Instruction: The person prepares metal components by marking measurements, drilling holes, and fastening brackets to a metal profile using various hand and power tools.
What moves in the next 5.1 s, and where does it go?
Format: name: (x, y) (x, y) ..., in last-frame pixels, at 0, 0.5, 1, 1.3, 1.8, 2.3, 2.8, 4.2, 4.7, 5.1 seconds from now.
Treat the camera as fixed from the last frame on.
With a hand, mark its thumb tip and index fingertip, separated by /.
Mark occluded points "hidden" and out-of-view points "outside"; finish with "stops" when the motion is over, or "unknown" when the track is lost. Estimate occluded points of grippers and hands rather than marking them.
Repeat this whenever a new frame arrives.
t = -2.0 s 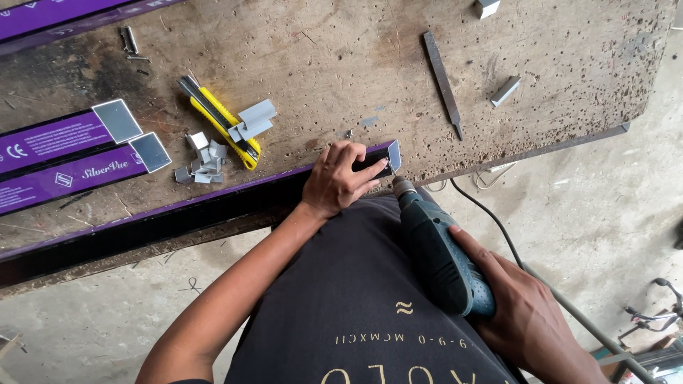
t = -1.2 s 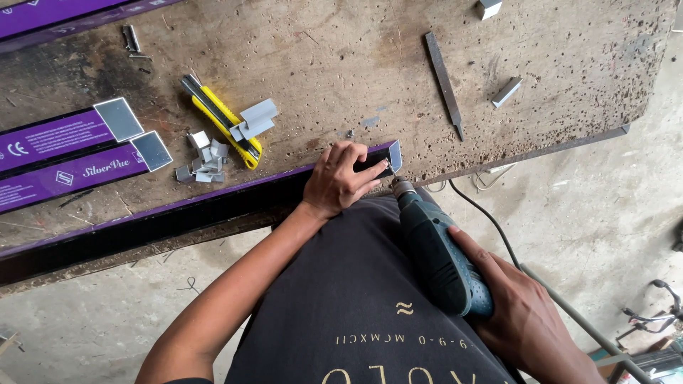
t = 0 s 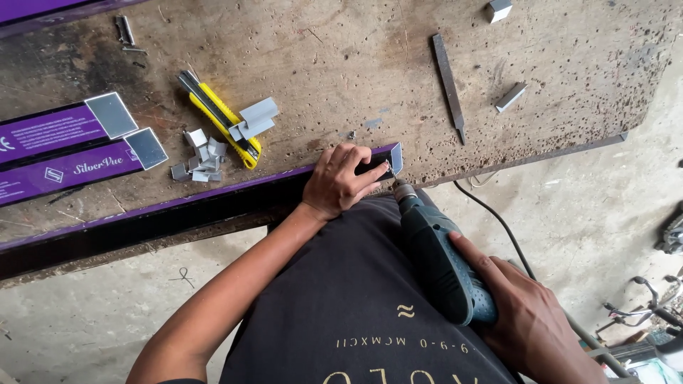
dark teal electric drill: (443, 261) (432, 262) (423, 255) (426, 255) (433, 254) (495, 252) (638, 105) (615, 109) stops
long black metal profile: (197, 213) (199, 211) (199, 206) (202, 207) (203, 207) (190, 219) (227, 218) (167, 243) (181, 231) (210, 252)
flat metal file: (448, 86) (448, 86) (448, 86) (448, 86) (448, 86) (448, 86) (448, 86) (450, 63) (451, 161) (443, 174)
small aluminium angle bracket: (510, 97) (510, 97) (510, 97) (510, 97) (510, 97) (510, 97) (510, 97) (469, 94) hidden hidden
left hand: (373, 180)/(385, 163) (376, 183)/(368, 150) (375, 184)/(369, 149) (375, 184)/(369, 148) (375, 182)/(369, 149) (374, 187)/(369, 153) (378, 152)/(369, 142) (337, 191)/(338, 173) (364, 181)/(356, 155) (378, 210)/(384, 179)
right hand: (480, 322)/(455, 233) (473, 320)/(448, 233) (474, 310)/(443, 230) (458, 310)/(444, 231) (469, 309)/(447, 228) (528, 313)/(507, 246) (628, 138)/(630, 125) (454, 112)/(465, 89) (481, 177)/(467, 164) (466, 183)/(461, 173)

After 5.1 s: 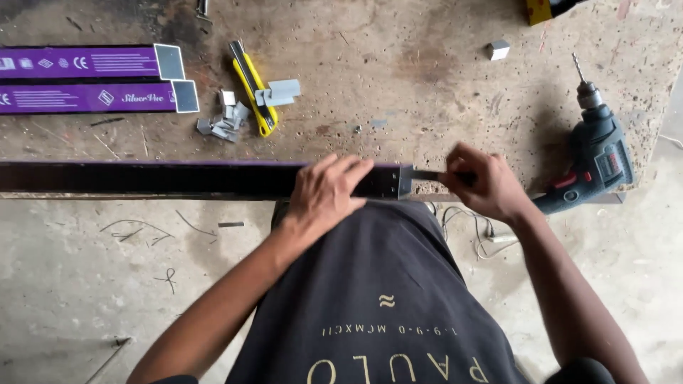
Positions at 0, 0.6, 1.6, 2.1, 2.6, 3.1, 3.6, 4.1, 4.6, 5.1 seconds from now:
long black metal profile: (203, 179) (228, 180) (207, 176) (207, 176) (191, 171) (188, 168) (192, 171) (118, 182) (46, 190) (219, 176)
flat metal file: (429, 176) (435, 191) (477, 157) (471, 128) stops
left hand: (363, 197)/(373, 163) (375, 213)/(388, 174) (360, 192)/(361, 157) (421, 173)/(426, 123) (377, 198)/(386, 158) (380, 184)/(387, 159) (384, 187)/(388, 160) (382, 189)/(383, 171) (387, 193)/(387, 161) (377, 177)/(380, 163)
right hand: (447, 184)/(443, 173) (452, 204)/(460, 195) (501, 167)/(508, 153) (392, 181)/(401, 172) (392, 180)/(397, 175) (385, 183)/(388, 178) (387, 180)/(399, 160) (376, 186)/(392, 154) (376, 179)/(390, 154) (372, 174)/(403, 150)

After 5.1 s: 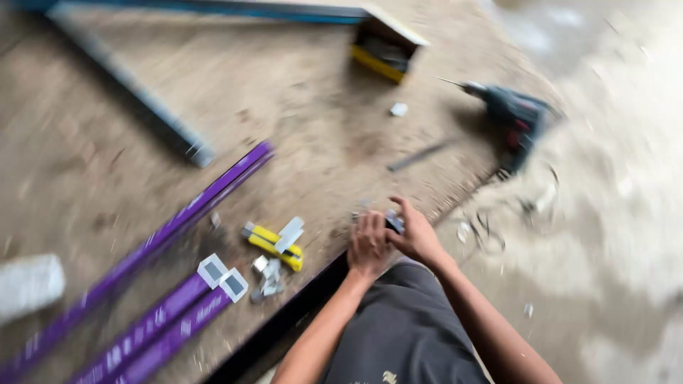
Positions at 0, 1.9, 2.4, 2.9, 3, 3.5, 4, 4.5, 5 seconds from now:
long black metal profile: (286, 318) hidden hidden hidden hidden (242, 337) (242, 337) (233, 345) (239, 340)
yellow pencil: hidden outside outside outside outside (457, 221) (382, 191) (381, 193) (364, 208)
right hand: (386, 233)/(392, 201) outside outside outside (674, 268)/(673, 264) (440, 221)/(437, 226) (383, 211)/(380, 204) (380, 219)/(388, 214) (377, 220)/(383, 216)

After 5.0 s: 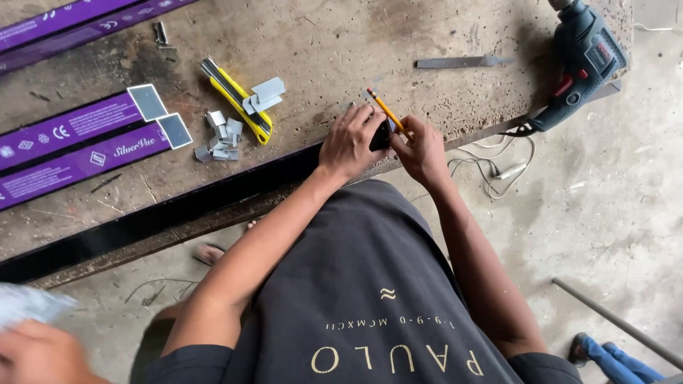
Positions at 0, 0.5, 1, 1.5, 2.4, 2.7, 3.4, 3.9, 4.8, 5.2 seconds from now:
long black metal profile: (192, 207) (193, 203) (175, 211) (169, 213) (165, 214) (166, 216) (184, 209) stops
yellow pencil: (390, 114) (394, 113) (398, 114) (400, 117) (406, 113) (408, 112) (413, 149) (401, 154) (409, 139) (402, 140)
left hand: (391, 148)/(387, 119) (380, 147)/(388, 116) (376, 155)/(382, 119) (377, 152)/(382, 117) (380, 150)/(378, 121) (380, 149)/(382, 119) (383, 133)/(373, 120) (382, 145)/(373, 122) (386, 153)/(373, 125) (382, 117)/(376, 119)
right hand: (391, 135)/(398, 134) (391, 136)/(396, 115) (397, 138)/(403, 119) (391, 136)/(407, 128) (388, 129)/(389, 144) (392, 127)/(394, 140) (392, 142)/(393, 142) (382, 144)/(384, 143) (384, 135)/(385, 131) (379, 135)/(379, 132)

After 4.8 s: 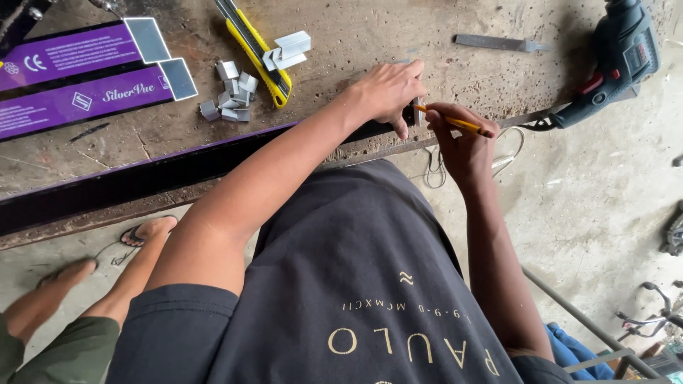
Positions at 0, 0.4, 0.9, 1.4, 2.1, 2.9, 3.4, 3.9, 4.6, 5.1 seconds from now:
dark teal electric drill: (624, 55) (624, 55) (624, 55) (624, 55) (624, 55) (624, 55) (624, 55) (624, 55) (624, 55) (638, 37)
long black metal profile: (187, 166) (184, 168) (180, 169) (181, 169) (146, 190) (354, 134) hidden hidden (314, 133) (314, 133)
yellow pencil: (456, 122) (446, 122) (445, 114) (506, 81) (504, 76) stops
small aluminium angle bracket: (417, 112) (415, 113) (416, 113) (417, 109) (420, 113) hidden hidden hidden (439, 76) (443, 60)
left hand: (409, 132)/(400, 100) (409, 92)/(404, 94) (407, 138)/(399, 102) (407, 139)/(402, 101) (400, 130)/(420, 101) (398, 135)/(411, 101) unknown
right hand: (426, 113)/(427, 110) (420, 113)/(420, 110) (417, 108)/(419, 106) (483, 81)/(480, 105) (418, 115)/(419, 134) (423, 135)/(422, 124) (431, 219)/(429, 213) (465, 214)/(462, 204) (564, 99)/(578, 93) (607, 73)/(610, 65)

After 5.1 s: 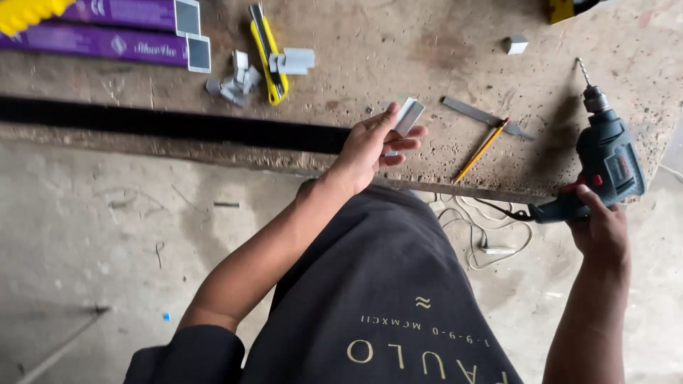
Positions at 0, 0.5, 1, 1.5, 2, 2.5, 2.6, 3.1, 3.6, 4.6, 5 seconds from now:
dark teal electric drill: (605, 162) (647, 133) outside (570, 265) (591, 255) (607, 265) (588, 261) (548, 243) (542, 245) (523, 233) (507, 229)
small aluminium angle bracket: (408, 116) (445, 171) (456, 177) (448, 171) (459, 185) (467, 172) (469, 172) (466, 171) (465, 171) (470, 170) (465, 161)
left hand: (396, 107)/(414, 114) (446, 170)/(435, 169) (451, 176)/(455, 165) (442, 168)/(442, 167) (453, 168)/(452, 173) (464, 165)/(463, 166) (464, 167)/(465, 166) (462, 166)/(459, 167) (463, 165)/(458, 166) (464, 159)/(459, 165) (451, 170)/(460, 164)
right hand: (577, 187)/(583, 181) (656, 151)/(641, 149) (663, 287)/(664, 256) (563, 316)/(591, 258) (569, 303)/(619, 254) (589, 316)/(628, 264) (581, 310)/(608, 255) (555, 290)/(570, 236) (553, 293)/(566, 237) (556, 300)/(533, 222) (555, 288)/(521, 221)

